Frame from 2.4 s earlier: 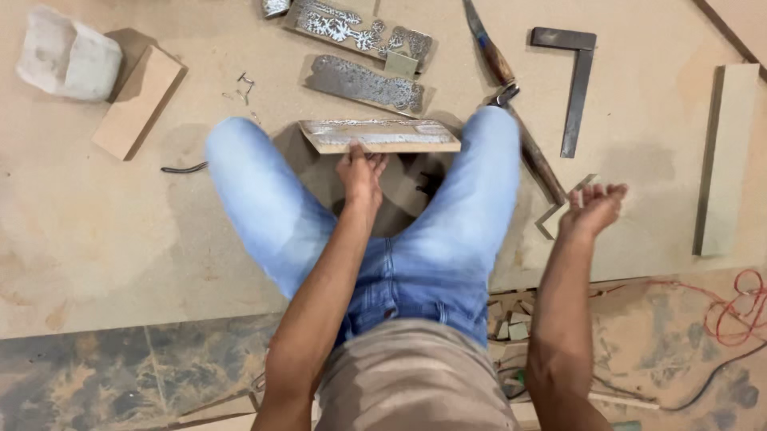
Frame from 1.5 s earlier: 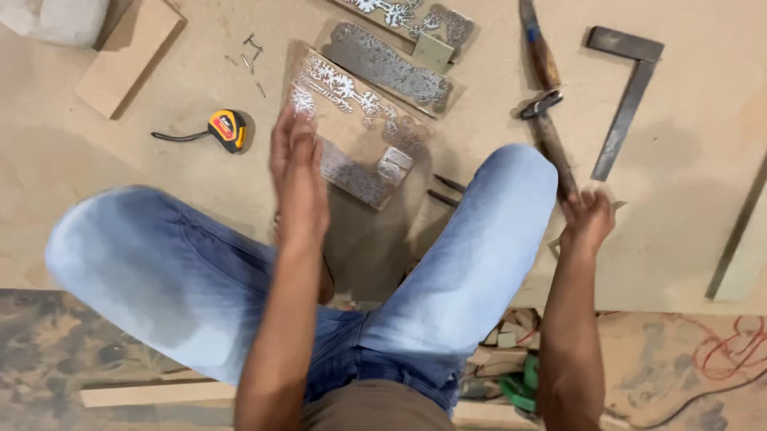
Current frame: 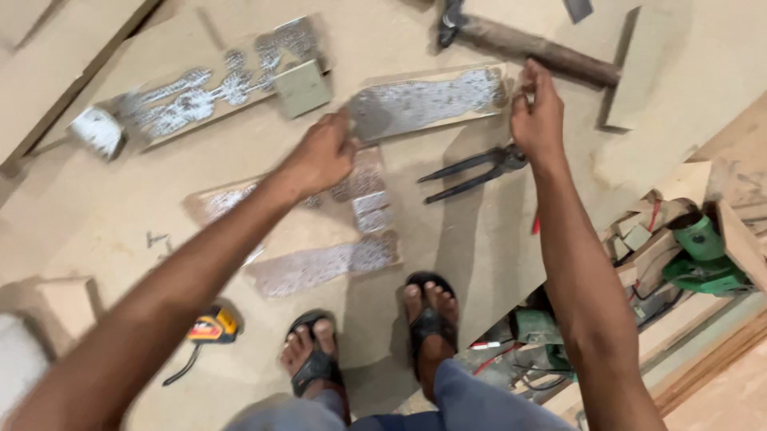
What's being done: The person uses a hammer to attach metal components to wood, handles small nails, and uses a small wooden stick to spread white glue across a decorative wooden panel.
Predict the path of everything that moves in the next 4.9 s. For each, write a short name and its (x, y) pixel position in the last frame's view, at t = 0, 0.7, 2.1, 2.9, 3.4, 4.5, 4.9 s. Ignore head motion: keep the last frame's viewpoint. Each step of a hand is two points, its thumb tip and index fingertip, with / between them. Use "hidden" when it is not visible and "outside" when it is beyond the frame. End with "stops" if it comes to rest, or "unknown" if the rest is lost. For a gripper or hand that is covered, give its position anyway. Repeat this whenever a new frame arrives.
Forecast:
ball-peen hammer with wooden handle: (527, 48) (550, 105) (501, 146) (502, 135) (510, 128) (439, 149) (509, 152)
wooden strip with dense speckled glue: (429, 102) (426, 113) (427, 100) (472, 102) (468, 104) (474, 97) (463, 102)
left hand: (353, 139)/(351, 111) (370, 147)/(366, 82) (379, 148)/(371, 91) (409, 147)/(405, 83) (409, 147)/(405, 91) (402, 141)/(399, 87) (407, 147)/(398, 81)
right hand: (522, 94)/(529, 63) (560, 118)/(550, 129) (506, 181)/(524, 176) (508, 189)/(523, 176) (511, 193)/(527, 179) (452, 193)/(466, 185) (494, 183)/(493, 187)

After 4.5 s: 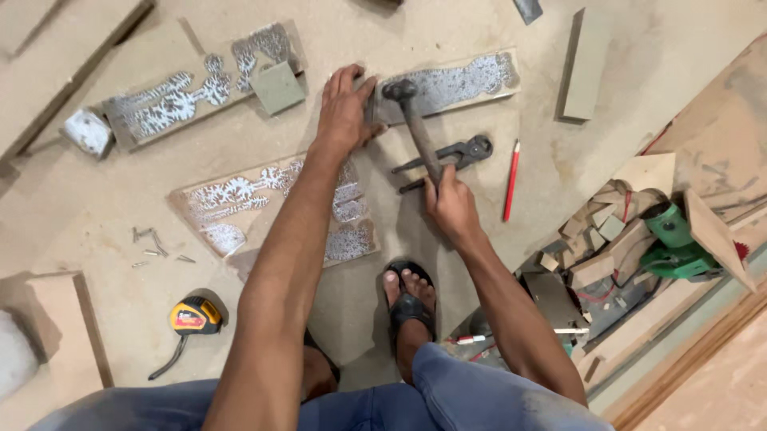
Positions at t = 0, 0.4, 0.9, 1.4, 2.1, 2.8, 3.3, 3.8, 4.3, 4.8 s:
ball-peen hammer with wooden handle: (422, 141) (488, 138) (511, 140) (587, 133) (546, 135) (470, 139) (458, 137) (480, 129) (471, 141) (455, 159)
wooden strip with dense speckled glue: (446, 87) (436, 91) (443, 91) (436, 85) (427, 91) (420, 87) (416, 105) (433, 79) (482, 67) (482, 67)
small square wooden block with one glued face: (277, 89) (277, 89) (277, 89) (277, 89) (277, 89) (277, 89) (277, 89) (277, 89) (277, 88) (351, 77)
left hand: (381, 135)/(374, 84) (386, 141)/(372, 79) (386, 136)/(376, 85) (383, 133)/(371, 81) (366, 132)/(354, 76) (360, 130)/(351, 77) (361, 131)/(351, 79) (375, 131)/(365, 80) (307, 116)/(268, 62) (373, 111)/(339, 58)
right hand: (431, 181)/(444, 173) (466, 167)/(467, 172) (487, 182)/(488, 182) (499, 170)/(511, 164) (521, 160)/(515, 167) (472, 163)/(483, 162) (458, 174)/(475, 159) (469, 160)/(480, 160) (454, 169)/(455, 176) (442, 183)/(444, 189)

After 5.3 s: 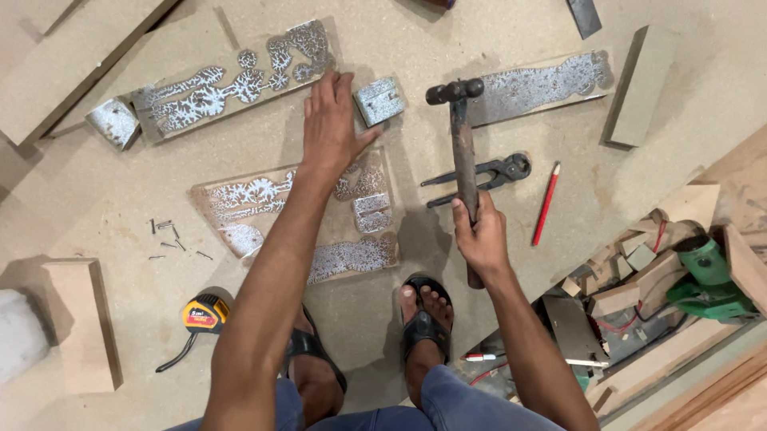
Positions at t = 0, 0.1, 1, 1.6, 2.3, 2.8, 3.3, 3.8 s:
ball-peen hammer with wooden handle: (465, 177) (462, 168) (512, 124) (427, 142) (459, 137) (456, 169) (439, 170) (464, 152)
small square wooden block with one glued face: (379, 102) (378, 102) (376, 101) (374, 93) (389, 108) (375, 119) (387, 106) (388, 102)
left hand: (378, 135)/(349, 77) (374, 135)/(350, 86) (373, 127)/(354, 86) (374, 126)/(353, 85) (359, 123)/(381, 76) (373, 148)/(354, 101) (383, 133)/(365, 88) (382, 132)/(364, 87)
right hand: (456, 200)/(462, 203) (454, 191)/(461, 193) (472, 187)/(482, 186) (424, 171)/(441, 164) (442, 175)/(453, 174) (445, 200)/(452, 204) (431, 195)/(443, 196) (444, 199)/(454, 200)

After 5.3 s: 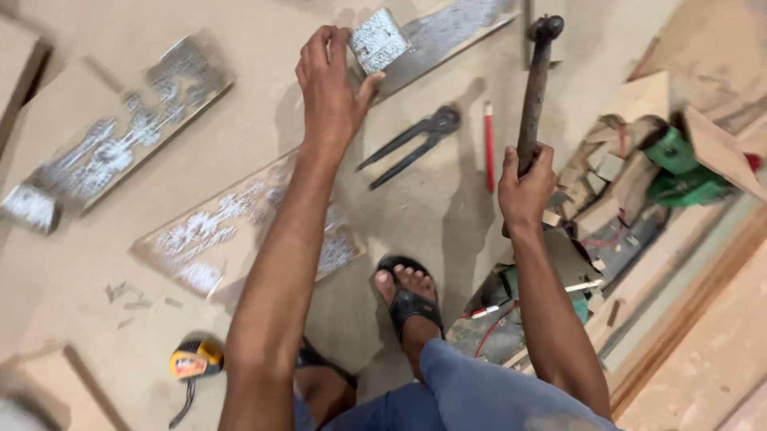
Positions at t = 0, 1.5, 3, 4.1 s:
ball-peen hammer with wooden handle: (530, 122) (541, 127) (539, 115) (380, 88)
wooden strip with dense speckled glue: (437, 38) (638, 175) stops
wooden strip with floral glue pattern: (132, 129) (132, 129) (247, 98) (243, 99)
small square wooden block with one glued face: (378, 42) (618, 165) stops
left hand: (380, 82)/(347, 32) (291, 127)/(283, 56) (236, 156)/(173, 87) (237, 138)/(201, 97)
right hand: (511, 149)/(525, 149) (666, 152)/(680, 148) (505, 142)/(515, 124) (357, 125)/(374, 117)

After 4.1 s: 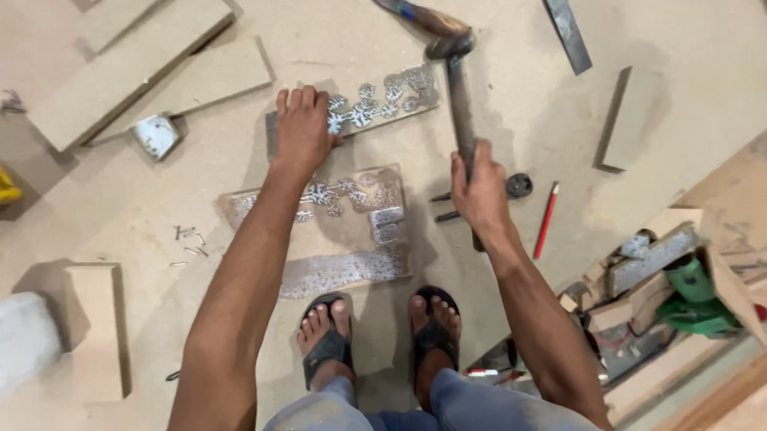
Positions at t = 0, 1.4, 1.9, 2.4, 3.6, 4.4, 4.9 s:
ball-peen hammer with wooden handle: (465, 134) (439, 140) (444, 118) (462, 116) (414, 148) (430, 139) (435, 149)
wooden strip with floral glue pattern: (354, 110) (365, 112) (363, 111) (359, 107) (365, 103) (363, 107) (385, 89)
left hand: (337, 139)/(324, 98) (324, 158)/(295, 97) (319, 156)/(297, 104) (319, 159)/(293, 106) (319, 148)/(298, 97) (317, 157)/(292, 105) (338, 154)/(296, 86)
right hand: (455, 154)/(469, 152) (435, 173)/(449, 157) (439, 157)/(457, 137) (448, 154)/(465, 135) (410, 180)/(426, 169) (423, 163)/(433, 164) (414, 168)/(426, 165)

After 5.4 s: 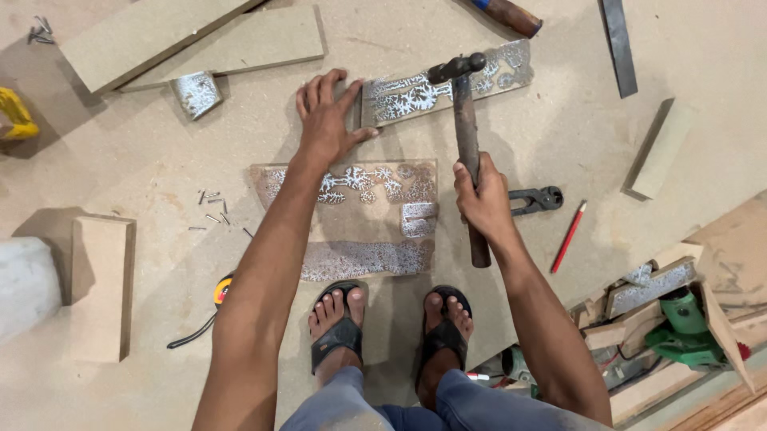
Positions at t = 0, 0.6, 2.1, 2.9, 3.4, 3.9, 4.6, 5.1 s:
ball-peen hammer with wooden handle: (469, 156) (472, 145) (463, 128) (530, 148) (599, 158) (528, 165) (497, 147) (514, 125)
wooden strip with floral glue pattern: (446, 85) (448, 79) (445, 71) (448, 84) (421, 57) (380, 82) (386, 87) (392, 78)
left hand: (376, 143)/(359, 83) (377, 131)/(360, 120) (376, 121)/(357, 117) (427, 123)/(403, 50) (444, 71)/(400, 35) (411, 121)/(403, 128) (360, 118)/(353, 64) (366, 117)/(358, 63)
right hand: (457, 165)/(462, 169) (461, 155)/(472, 154) (459, 154)/(472, 146) (507, 171)/(512, 171) (566, 177)/(557, 178) (512, 176)/(508, 184) (488, 147)/(491, 152) (501, 140)/(505, 144)

